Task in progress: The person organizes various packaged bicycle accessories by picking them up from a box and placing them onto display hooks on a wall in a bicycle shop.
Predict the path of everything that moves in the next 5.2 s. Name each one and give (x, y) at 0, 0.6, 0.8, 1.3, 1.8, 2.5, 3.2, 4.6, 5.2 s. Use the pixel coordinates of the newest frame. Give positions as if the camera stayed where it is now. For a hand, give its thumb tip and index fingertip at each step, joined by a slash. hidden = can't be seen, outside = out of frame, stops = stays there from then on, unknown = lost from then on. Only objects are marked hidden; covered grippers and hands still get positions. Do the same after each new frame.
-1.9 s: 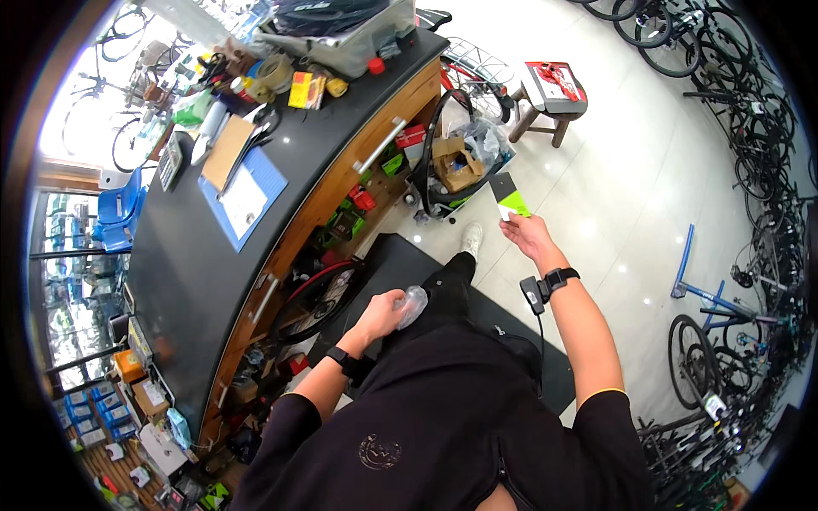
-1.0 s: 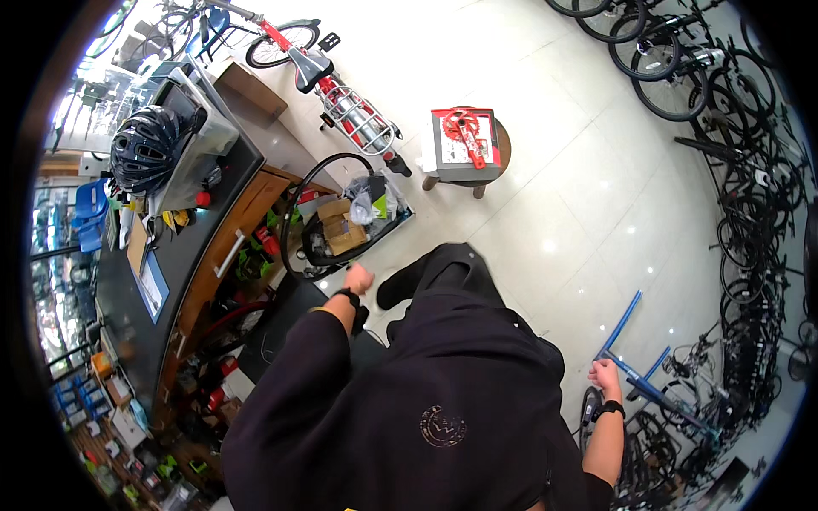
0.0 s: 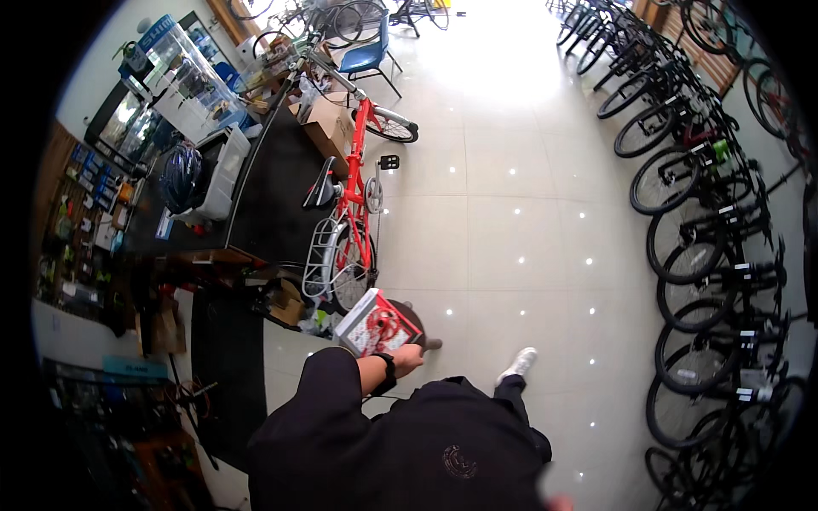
long black bike parts in clear plastic wrap: hidden hidden hidden (314, 105) (314, 105) (314, 105) (314, 105) (312, 123) (323, 131)
left hand: (419, 362)/(417, 362) (477, 321)/(470, 328) (476, 256)/(472, 263) (453, 137)/(451, 142) (449, 120)/(450, 127) (386, 88)/(388, 91) (333, 89)/(334, 92) (321, 113)/(319, 122) (328, 120)/(331, 131)
right hand: (559, 494)/(554, 496) (642, 241)/(640, 241) (625, 207)/(623, 209) (594, 129)/(595, 133) (488, 41)/(489, 43) (383, 28)/(383, 31) (347, 30)/(350, 33) (277, 87)/(273, 81) (277, 86)/(272, 80)

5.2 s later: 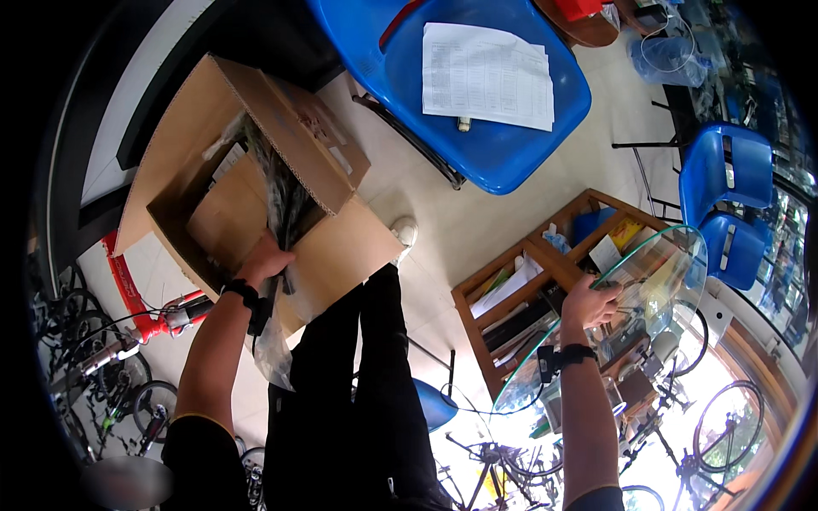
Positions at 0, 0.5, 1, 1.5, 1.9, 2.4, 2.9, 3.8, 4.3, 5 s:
long black bike parts in clear plastic wrap: (282, 220) (282, 216) (283, 216) (285, 215) (273, 228) (252, 258) stops
bagged black accessory with green label: hidden hidden hidden hidden (215, 273) (213, 275) (235, 276) (202, 287) (195, 249) (263, 222)
left hand: (289, 253)/(268, 232) (284, 251)/(268, 231) (283, 249)/(267, 229) (287, 248)/(275, 242) (294, 248)/(278, 240) (223, 288)/(210, 280) (242, 273)/(233, 277) (210, 281)/(205, 290) (212, 272)/(202, 269) (224, 281)/(222, 269)
right hand: (593, 276)/(623, 287) (593, 277)/(622, 287) (594, 276)/(623, 287) (596, 270)/(623, 285) (605, 269)/(632, 284) (615, 268)/(635, 285) (617, 265)/(637, 280) (616, 272)/(640, 277) (306, 290)/(304, 261) (296, 221)/(296, 201)

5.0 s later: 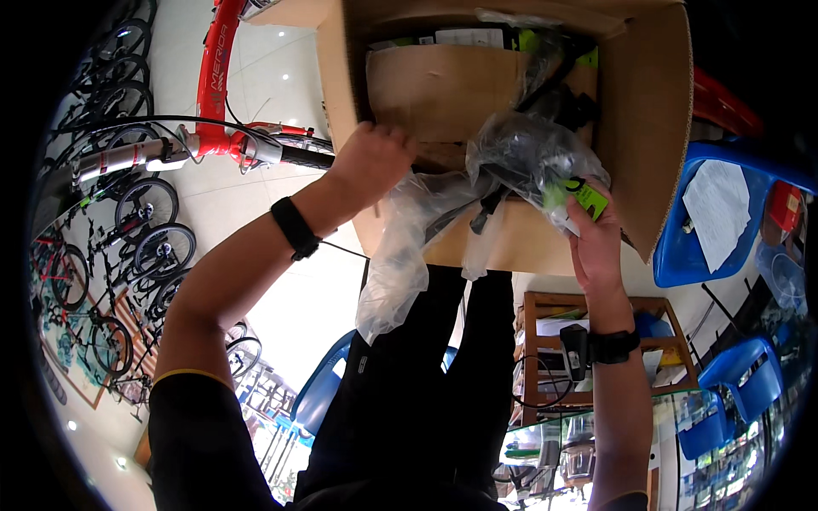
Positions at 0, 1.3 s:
bagged black accessory with green label: (539, 164) (599, 162)
brown cardboard divider sheet: (445, 97) (489, 99)
left hand: (390, 159)/(400, 145) (497, 180)/(475, 129)
right hand: (571, 198)/(579, 176) (627, 215)/(643, 192)

